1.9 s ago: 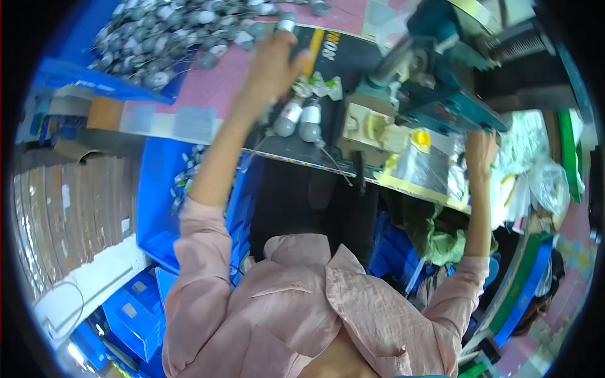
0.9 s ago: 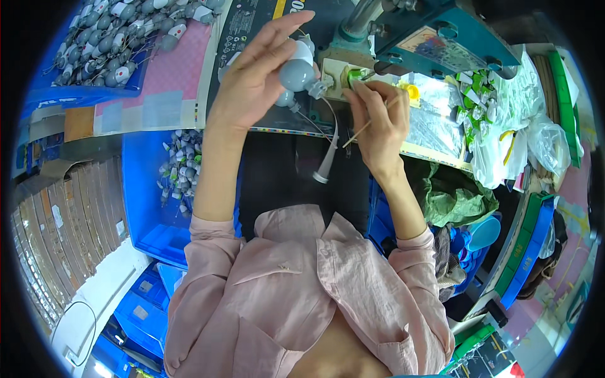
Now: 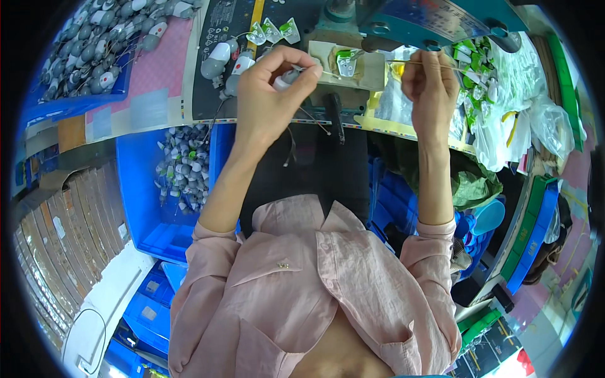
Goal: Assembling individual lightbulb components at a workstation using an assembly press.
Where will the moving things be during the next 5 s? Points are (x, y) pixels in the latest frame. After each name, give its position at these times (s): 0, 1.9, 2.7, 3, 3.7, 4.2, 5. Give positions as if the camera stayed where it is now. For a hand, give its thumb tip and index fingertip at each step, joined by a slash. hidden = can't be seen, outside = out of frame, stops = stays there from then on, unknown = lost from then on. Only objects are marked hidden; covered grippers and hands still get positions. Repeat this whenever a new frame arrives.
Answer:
metal press lever with red knob: hidden (565, 171) (567, 158) (506, 20) hidden hidden hidden
thin wooden stick: (425, 64) (528, 190) (516, 182) (495, 154) (452, 110) (429, 91) (432, 73)
grey and white wired bulb: (286, 79) (316, 69) (324, 69) (314, 69) (247, 75) stops
grey and white wired bulb: hidden hidden hidden hidden hidden outside (284, 73)
green and white plastic piece: (346, 63) (346, 58) (350, 58) (341, 57) (264, 33) (264, 33) hidden
green and white plastic piece: hidden hidden hidden hidden hidden (405, 66) (345, 61)
left hand: (315, 71)/(310, 67) (343, 64)/(333, 60) (341, 66)/(335, 63) (332, 66)/(328, 62) outside outside (317, 67)/(312, 65)
right hand: (429, 49)/(411, 59) (565, 124)/(571, 89) (497, 73)/(502, 77) unknown

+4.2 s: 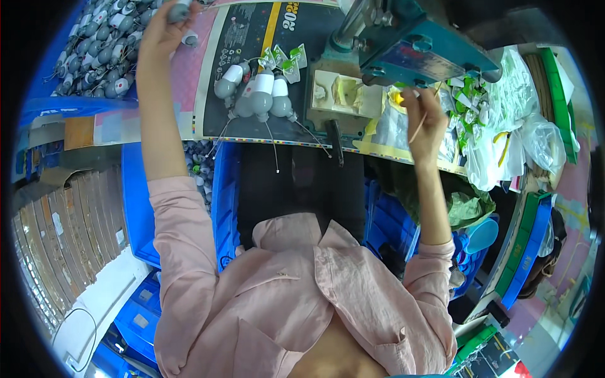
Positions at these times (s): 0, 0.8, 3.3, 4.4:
metal press lever with red knob: hidden hidden (538, 205) (505, 36)
thin wooden stick: (423, 118) (426, 101) (504, 203) hidden
grey and white wired bulb: (180, 11) (292, 99) (320, 93) (313, 94)
green and white plastic piece: (401, 95) (347, 91) (349, 89) (340, 87)
left hand: (176, 7)/(179, 5) (322, 96)/(318, 94) (342, 89)/(334, 86) (332, 93)/(325, 89)
right hand: (404, 92)/(407, 87) (423, 86)/(419, 98) (505, 83)/(520, 66) (537, 40)/(527, 33)

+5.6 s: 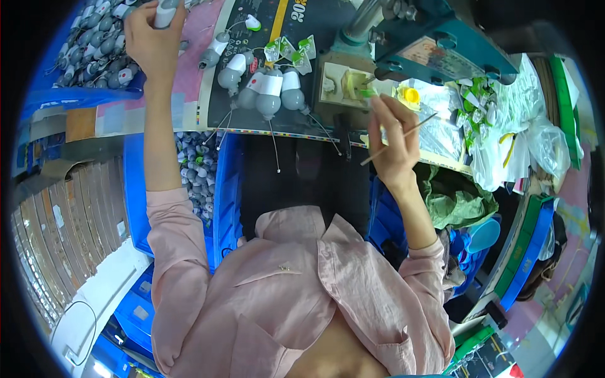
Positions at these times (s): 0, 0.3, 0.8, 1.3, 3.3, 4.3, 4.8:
thin wooden stick: (399, 139) (423, 99) (438, 103) (422, 85) hidden hidden hidden
grey and white wired bulb: (166, 12) (210, 38) (305, 112) hidden (330, 87) (335, 90) (278, 69)
green and white plastic piece: (367, 93) (359, 86) (359, 86) (359, 86) (360, 84) (360, 83) (292, 42)
left hand: (187, 3)/(156, 2) (217, 3)/outside (331, 93)/(328, 88) (355, 130)/(358, 123) (353, 84)/(343, 79) (352, 87)/(345, 82) (306, 66)/(302, 62)
right hand: (377, 113)/(375, 97) (400, 105)/(397, 91) (431, 89)/(423, 99) (395, 71)/(381, 83) unknown

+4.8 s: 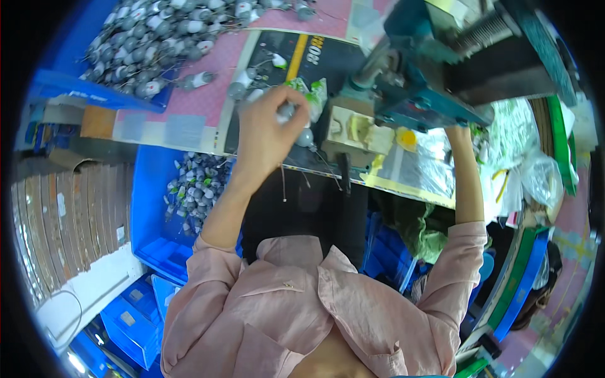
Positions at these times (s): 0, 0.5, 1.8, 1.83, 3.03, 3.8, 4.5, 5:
metal press lever with red knob: hidden hidden hidden hidden hidden hidden (511, 84) (526, 207)
thin wooden stick: hidden hidden (370, 179) (373, 184) (404, 123) (405, 124) (465, 171) (506, 213)
grey and white wired bulb: (285, 112) (263, 107) stops
grey and white wired bulb: (304, 11) outside (305, 134) (304, 135) hidden hidden (334, 130) (329, 124)
left hand: (310, 108)/(306, 105) (288, 25)/(292, 13) (327, 97)/(327, 98) (328, 102)/(328, 103) (344, 171)/(350, 161) (352, 173)/(355, 161) (347, 129)/(341, 121) (349, 123)/(343, 118)
right hand: (436, 43)/(439, 35) (414, 95)/(415, 87) (366, 139)/(369, 132) (374, 138)/(378, 132) (376, 116)/(369, 125) (375, 118)/(373, 127) (520, 77)/(519, 69) (527, 151)/(528, 134)

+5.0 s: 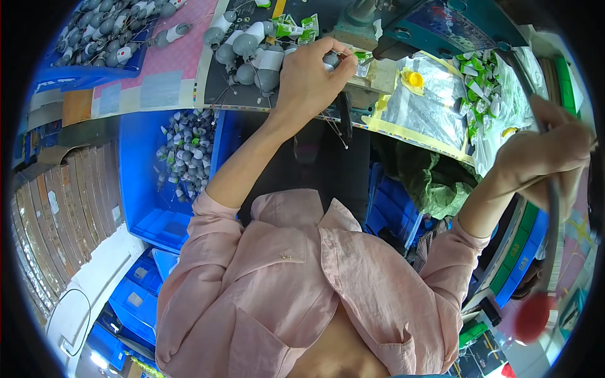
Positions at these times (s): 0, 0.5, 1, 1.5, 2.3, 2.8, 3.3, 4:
metal press lever with red knob: (552, 180) (476, 156) (527, 23) hidden hidden hidden hidden hidden
thin wooden stick: (531, 181) (487, 156) hidden hidden (457, 128) (374, 102) (447, 90) (429, 68)
grey and white wired bulb: (331, 60) (335, 66) (339, 67) (251, 34) stops
grey and white wired bulb: (171, 35) (171, 35) (171, 35) (199, 40) (266, 60) (305, 84) (317, 75) hidden
green and white plastic piece: (362, 62) (361, 64) (363, 59) hidden hidden (272, 11) stops
green and white plastic piece: hidden hidden hidden hidden (461, 94) (361, 62) stops
left hand: (355, 61)/(347, 55) (352, 65)/(343, 59) (352, 68)/(347, 64) (220, 18)/(214, 1) (265, 32)/(287, 19) (334, 62)/(325, 58) (341, 76)/(336, 70) (352, 114)/(356, 105)
right hand: (558, 118)/(556, 101) (474, 129)/(472, 107) (539, 55)/(532, 48) (465, 70)/(453, 72) (456, 102)/(463, 94) (362, 82)/(364, 69) (442, 76)/(436, 85) (406, 53)/(390, 62)

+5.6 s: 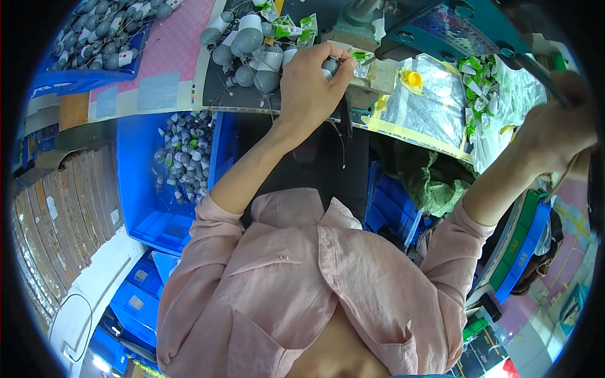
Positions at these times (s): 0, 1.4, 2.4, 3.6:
metal press lever with red knob: (565, 102) (514, 34) (472, 27) hidden
thin wooden stick: (564, 176) hidden hidden (376, 101)
grey and white wired bulb: (329, 67) (345, 79) (285, 35) (285, 35)
grey and white wired bulb: hidden hidden (166, 29) (314, 67)
left hand: (352, 63)/(344, 57) (357, 77)/(353, 71) (164, 13)/(173, 11) (341, 66)/(334, 60)

